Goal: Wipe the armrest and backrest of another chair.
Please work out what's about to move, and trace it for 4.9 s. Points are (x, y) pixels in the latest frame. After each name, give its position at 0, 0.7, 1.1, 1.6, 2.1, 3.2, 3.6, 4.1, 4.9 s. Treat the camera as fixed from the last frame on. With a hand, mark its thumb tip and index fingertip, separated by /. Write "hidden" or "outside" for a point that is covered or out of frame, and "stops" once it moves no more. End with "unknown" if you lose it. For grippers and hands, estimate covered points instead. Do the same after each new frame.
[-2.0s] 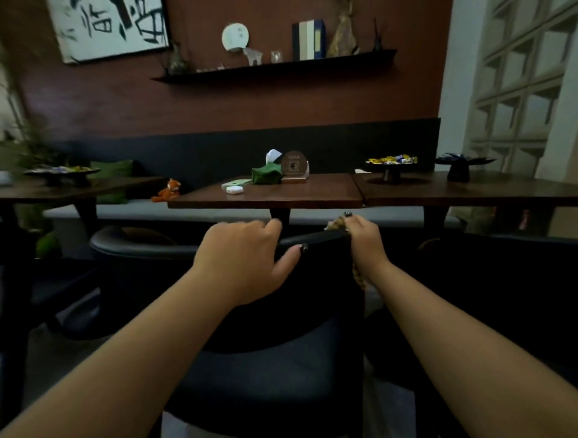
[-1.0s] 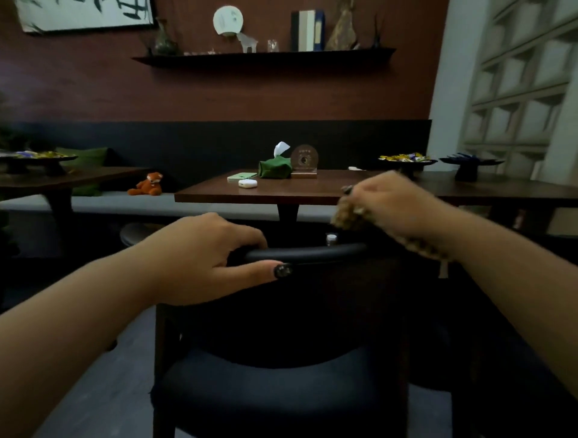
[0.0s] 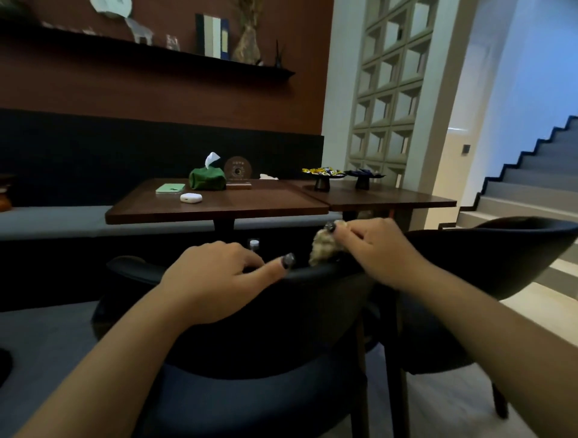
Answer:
checkered cloth: (327, 246) (312, 252) (343, 275) (362, 283) (355, 271) (283, 223) (285, 214) (283, 226) (347, 251)
left hand: (289, 258)/(270, 282) (264, 244)/(267, 255) (294, 213)/(305, 207) (364, 262)/(345, 259) (353, 234)/(334, 235) (289, 188)/(278, 181) (272, 183)/(265, 181) (288, 195)/(281, 190) (271, 236)/(270, 236)
right hand: (332, 225)/(346, 257) (325, 226)/(325, 261) (359, 178)/(340, 191) (335, 235)/(333, 238) (331, 235)/(335, 238) (300, 199)/(294, 197) (320, 193)/(315, 191) (292, 194)/(280, 197) (345, 256)/(331, 262)

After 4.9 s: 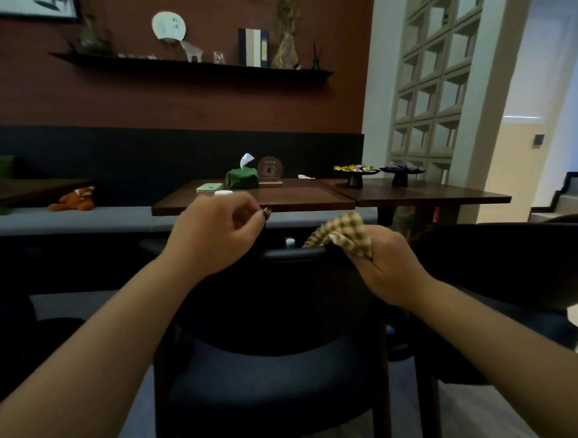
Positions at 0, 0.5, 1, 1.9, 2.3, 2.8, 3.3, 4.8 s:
checkered cloth: (343, 235) (273, 270) (242, 258) (240, 258) (115, 209) (153, 237) (243, 257) (132, 266)
left hand: (265, 217)/(267, 218) (234, 190)/(253, 191) (327, 248)/(310, 256) (222, 238)/(230, 244) (79, 188)/(91, 208) (143, 215)/(172, 228) (322, 246)/(320, 253) (134, 355)/(193, 333)
right hand: (339, 239)/(329, 246) (281, 257)/(255, 221) (326, 234)/(334, 244) (325, 241)/(323, 241) (316, 231)/(319, 244) (315, 230)/(318, 241) (317, 224)/(319, 236) (135, 294)/(129, 267)

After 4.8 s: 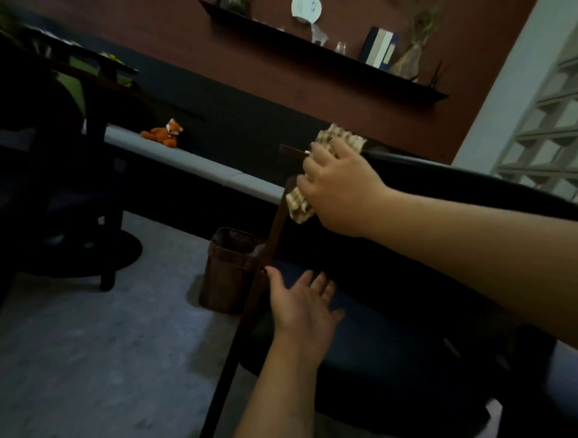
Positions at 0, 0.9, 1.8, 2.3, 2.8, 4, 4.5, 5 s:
checkered cloth: (321, 167) (340, 162) (345, 153) (340, 202) (335, 248) (350, 265) (364, 258) (379, 251)
left hand: (270, 263)/(312, 272) (275, 273)/(335, 272) (273, 276)/(337, 270) (281, 280)/(341, 272) (290, 279)/(345, 267) (311, 293)/(367, 288) (318, 295)/(374, 292) (334, 303)/(371, 290)
right hand: (308, 198)/(303, 171) (319, 193)/(317, 180) (336, 196)/(333, 183) unknown

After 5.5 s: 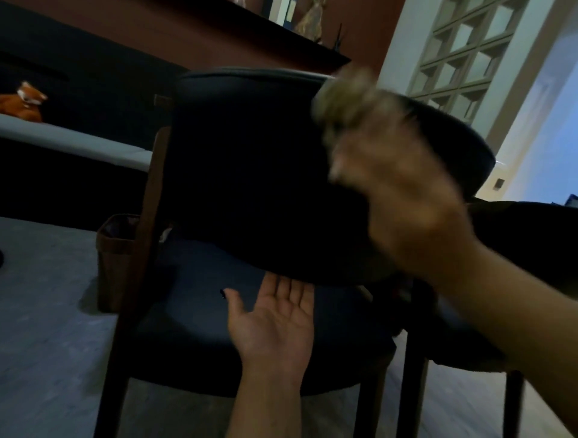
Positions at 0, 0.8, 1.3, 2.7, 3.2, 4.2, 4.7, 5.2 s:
checkered cloth: (345, 104) (343, 168) (442, 166) (450, 220) (438, 244) (445, 238) (413, 271) (445, 231)
left hand: (232, 277)/(283, 260) (272, 256)/(298, 249) (312, 226)/(249, 221) (489, 142)/(439, 150) (493, 144)/(440, 154) (495, 143)/(449, 152) (497, 139)/(446, 148) (477, 85)/(387, 131)
right hand: (356, 176)/(341, 152) (353, 215)/(341, 193) (418, 210)/(428, 173) (454, 217)/(438, 217) (431, 239)/(426, 239) (449, 238)/(441, 229) (410, 271)/(418, 261) (423, 248)/(449, 220)

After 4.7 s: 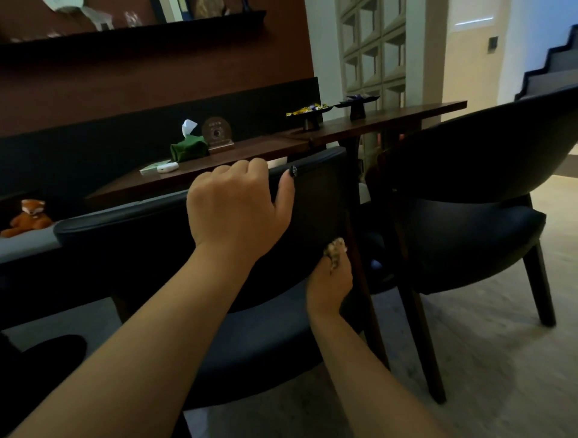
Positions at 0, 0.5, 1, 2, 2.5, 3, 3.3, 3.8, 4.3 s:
checkered cloth: (335, 253) (319, 229) (215, 252) (301, 275) (359, 232) (297, 256) (290, 251) (272, 240) (247, 225)
left hand: (285, 167)/(258, 188) (207, 173)/(205, 200) (203, 164)/(191, 210) (204, 167)/(179, 216) (205, 166)/(187, 214) (204, 165)/(180, 216) (205, 166)/(185, 215) (205, 167)/(189, 213) (204, 169)/(192, 212)
right hand: (330, 257)/(339, 240) (306, 252)/(321, 217) (210, 276)/(188, 252) (295, 280)/(290, 266) (352, 243)/(370, 218) (285, 279)/(309, 241) (269, 277)/(291, 247) (256, 265)/(264, 232) (231, 260)/(220, 230)

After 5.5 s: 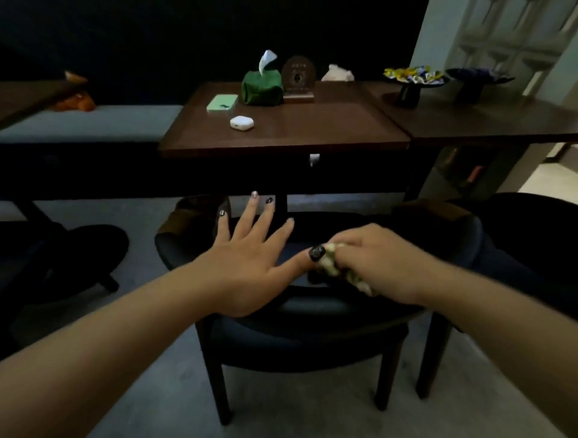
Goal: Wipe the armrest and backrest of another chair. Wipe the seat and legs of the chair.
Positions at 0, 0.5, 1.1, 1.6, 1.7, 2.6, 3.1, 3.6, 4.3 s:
checkered cloth: (341, 266) (335, 253) (333, 260) (328, 261) (329, 262) (224, 282) (212, 245) (254, 275) (238, 285)
left hand: (311, 258)/(295, 214) (304, 251)/(275, 201) (297, 261)/(274, 216) (218, 225)/(200, 193) (195, 228)/(168, 210) (189, 223)/(187, 219) (187, 223)/(185, 219) (188, 221)/(184, 216) (187, 220)/(181, 215)
right hand: (331, 251)/(327, 266) (335, 252)/(327, 249) (340, 266)/(327, 256) (328, 271)/(317, 250) (329, 268)/(318, 252) (212, 274)/(212, 288) (214, 248)/(197, 246) (252, 268)/(248, 281) (239, 284)/(238, 295)

